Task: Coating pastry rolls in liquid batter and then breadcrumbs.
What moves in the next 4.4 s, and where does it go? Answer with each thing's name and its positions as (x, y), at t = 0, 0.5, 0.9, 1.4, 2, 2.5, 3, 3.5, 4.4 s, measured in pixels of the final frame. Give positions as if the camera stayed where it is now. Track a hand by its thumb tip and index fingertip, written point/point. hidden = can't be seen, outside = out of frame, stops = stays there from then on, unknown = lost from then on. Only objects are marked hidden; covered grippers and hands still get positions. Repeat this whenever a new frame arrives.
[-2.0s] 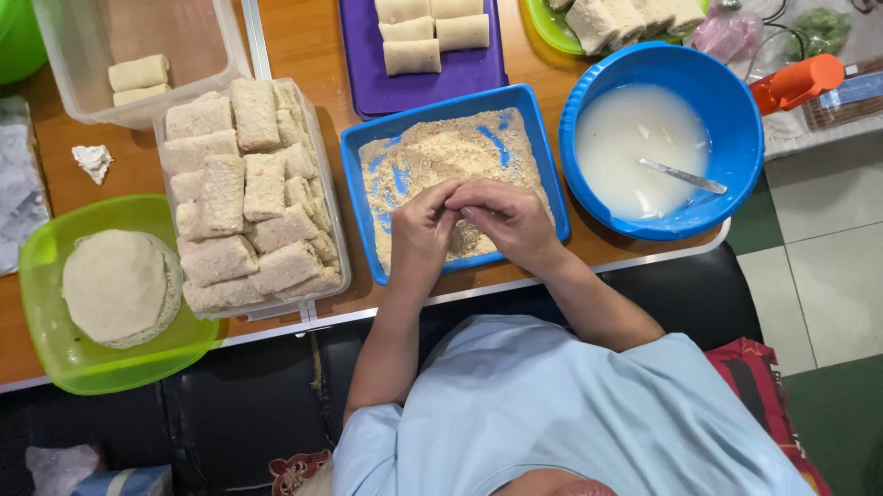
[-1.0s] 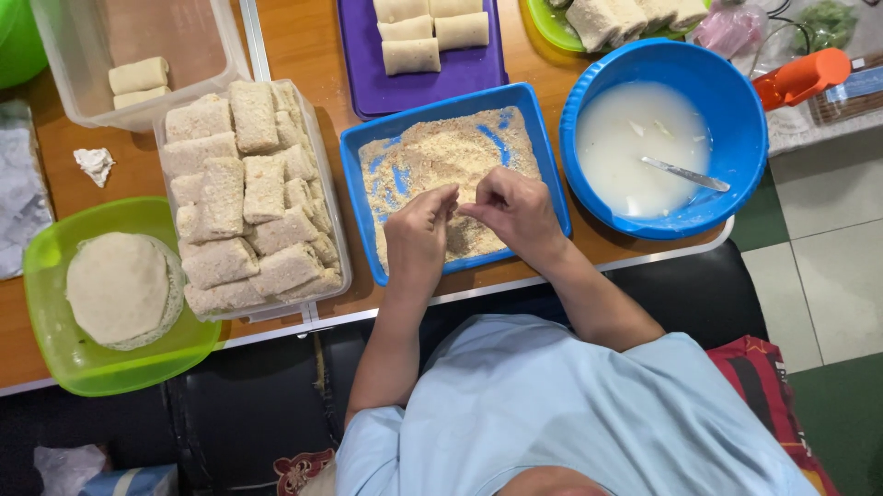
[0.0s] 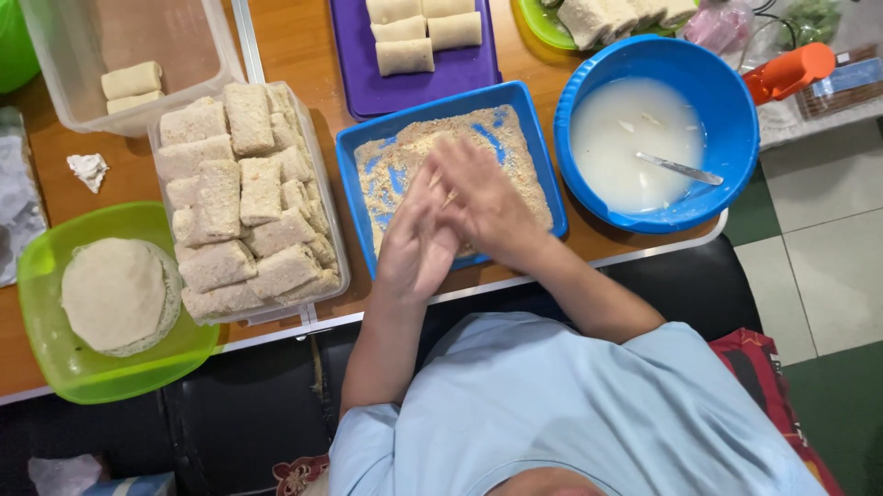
left hand: (430, 196)/(439, 149) (479, 212)/(481, 202) (469, 200)/(470, 182) (461, 192)/(457, 171) (458, 196)/(451, 164) (460, 200)/(445, 165) (462, 199)/(445, 173) (471, 200)/(453, 159) (459, 191)/(441, 203)
right hand: (438, 212)/(439, 149) (466, 200)/(451, 176) (462, 189)/(450, 162) (469, 179)/(456, 156) (456, 198)/(445, 184) (456, 196)/(455, 185) (470, 180)/(459, 167) (481, 185)/(450, 171) (464, 192)/(458, 183)

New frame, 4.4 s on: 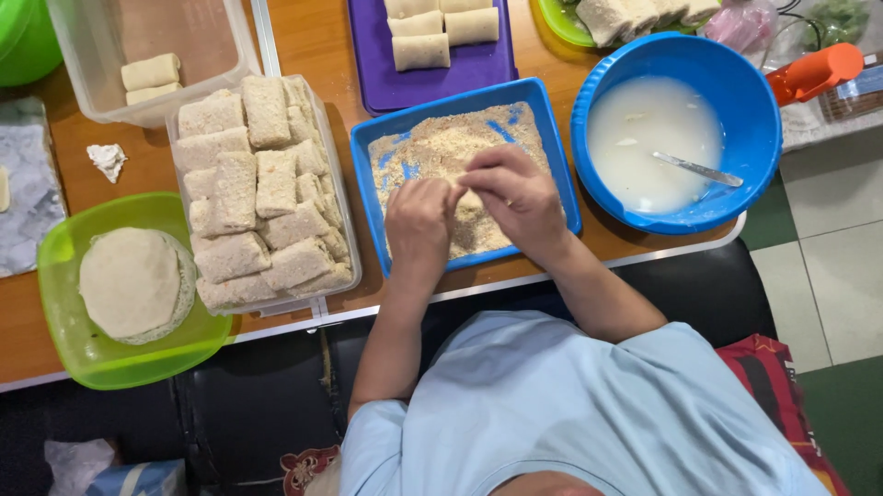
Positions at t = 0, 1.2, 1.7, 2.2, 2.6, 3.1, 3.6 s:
left hand: (465, 187)/(448, 199) (467, 193)/(463, 184) (455, 207)/(453, 208) (458, 187)/(455, 180) (469, 189)/(453, 198) (460, 192)/(451, 162) (464, 210)/(461, 169)
right hand: (471, 188)/(465, 179) (467, 188)/(476, 181) (489, 192)/(491, 198) (483, 180)/(482, 186) (472, 182)/(482, 190) (466, 190)/(480, 185) (475, 181)/(472, 161)

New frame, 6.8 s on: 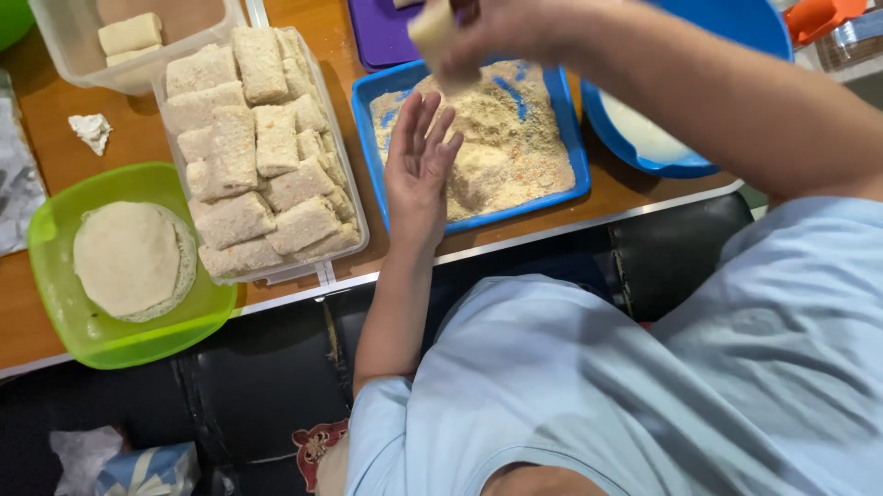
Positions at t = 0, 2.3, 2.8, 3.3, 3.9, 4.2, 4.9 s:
metal fork: (730, 126) (730, 126) (734, 137) (791, 114) (771, 95) (769, 100) (783, 107)
pale pastry roll: hidden (667, 84) (667, 84) (667, 84) (667, 84) (667, 84) (662, 109)
left hand: (446, 144)/(416, 96) (510, 201)/(512, 173) (492, 201)/(497, 173) (486, 205)/(494, 176) stops

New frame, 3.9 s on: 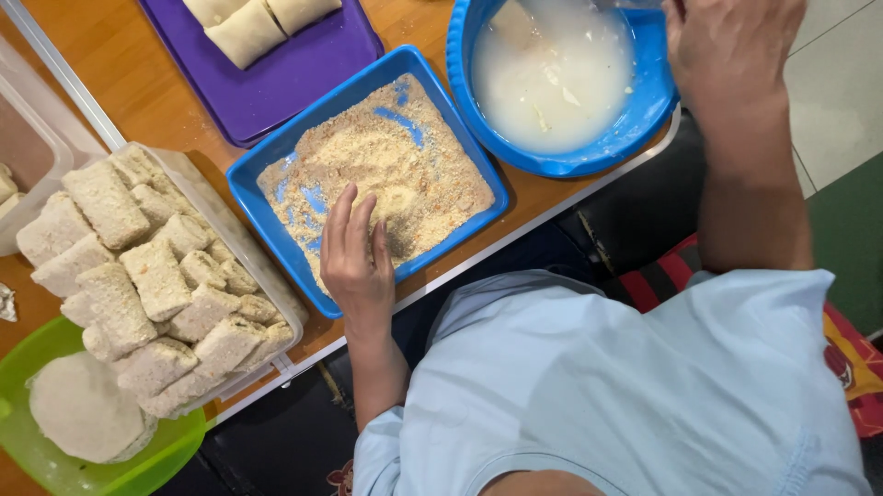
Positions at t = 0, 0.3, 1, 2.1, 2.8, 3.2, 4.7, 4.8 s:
metal fork: (628, 4) (609, 31) (635, 26) hidden (591, 83) (592, 79) (572, 104) (567, 108)
pale pastry roll: (515, 25) (515, 25) (532, 44) (536, 88) (529, 96) (515, 95) (514, 122) (513, 117)
right hand: (681, 11)/(698, 3) (648, 26)/(655, 28) (685, 31)/(693, 29) (698, 21)/(696, 31) (621, 69)/(627, 62) (626, 66)/(634, 64) (604, 88)/(604, 91) (597, 92)/(599, 93)

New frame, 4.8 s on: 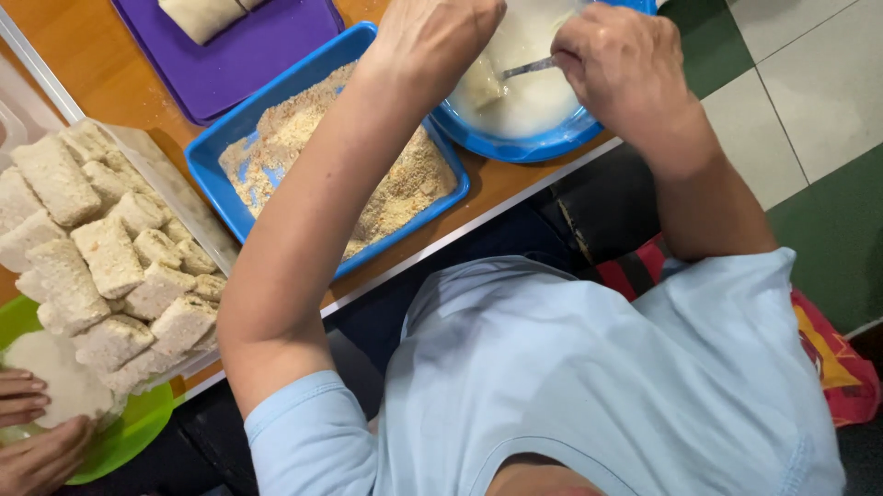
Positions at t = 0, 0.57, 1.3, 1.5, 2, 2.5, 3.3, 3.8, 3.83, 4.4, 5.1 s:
metal fork: (530, 68) (532, 80) (549, 93) (557, 84) (567, 88) (559, 62) (526, 41) stops
pale pastry roll: (481, 83) (480, 102) (497, 111) (505, 109) (505, 105) (495, 94) (517, 61) (537, 31) (536, 29) (542, 5) outside
left hand: (464, 10)/(475, 10) (452, 72)/(465, 65) (475, 79)/(484, 82) (483, 103)/(499, 82) (489, 103)/(498, 79) (496, 105)/(501, 69) (527, 39)/(521, 35) outside/(540, 8) outside/(536, 10) (532, 14)/(515, 15) (537, 24)/(514, 22)
right hand: (566, 54)/(568, 55) (568, 70)/(578, 69) (593, 77)/(599, 79) (598, 71)/(607, 71) (615, 75)/(623, 73) (588, 54)/(595, 60) (519, 76)/(548, 21) (549, 31)/(515, 3) (547, 29)/(520, 3) (544, 28)/(539, 12) (549, 18)/(543, 14)

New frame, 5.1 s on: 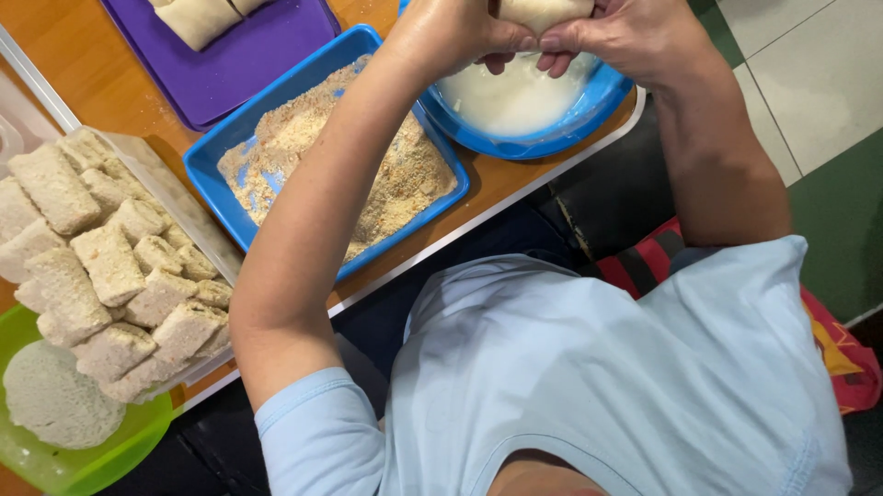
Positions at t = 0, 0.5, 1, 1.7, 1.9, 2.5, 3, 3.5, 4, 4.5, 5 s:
pale pastry roll: (545, 11) (544, 8) (542, 9) (544, 10) (543, 11) (535, 23) (463, 70) (306, 178) stops
left hand: (537, 37)/(514, 35) (525, 20)/(513, 11) (529, 25)/(513, 20) (519, 18)/(510, 14) (519, 25)/(504, 15) (517, 43)/outside (453, 79)/(430, 51) (323, 182)/(303, 163) (317, 194)/(284, 171) (356, 240)/(309, 211) (305, 199)/(290, 171)
right hand: (548, 31)/(542, 27) (537, 36)/(538, 29) (541, 30)/(538, 31) (546, 36)/(541, 20) (547, 45)/(545, 21) (536, 54)/(533, 29) (475, 100)/(471, 59) (328, 174)/(316, 151) (355, 161)/(346, 142) (356, 242)/(336, 203) (322, 175)/(298, 157)

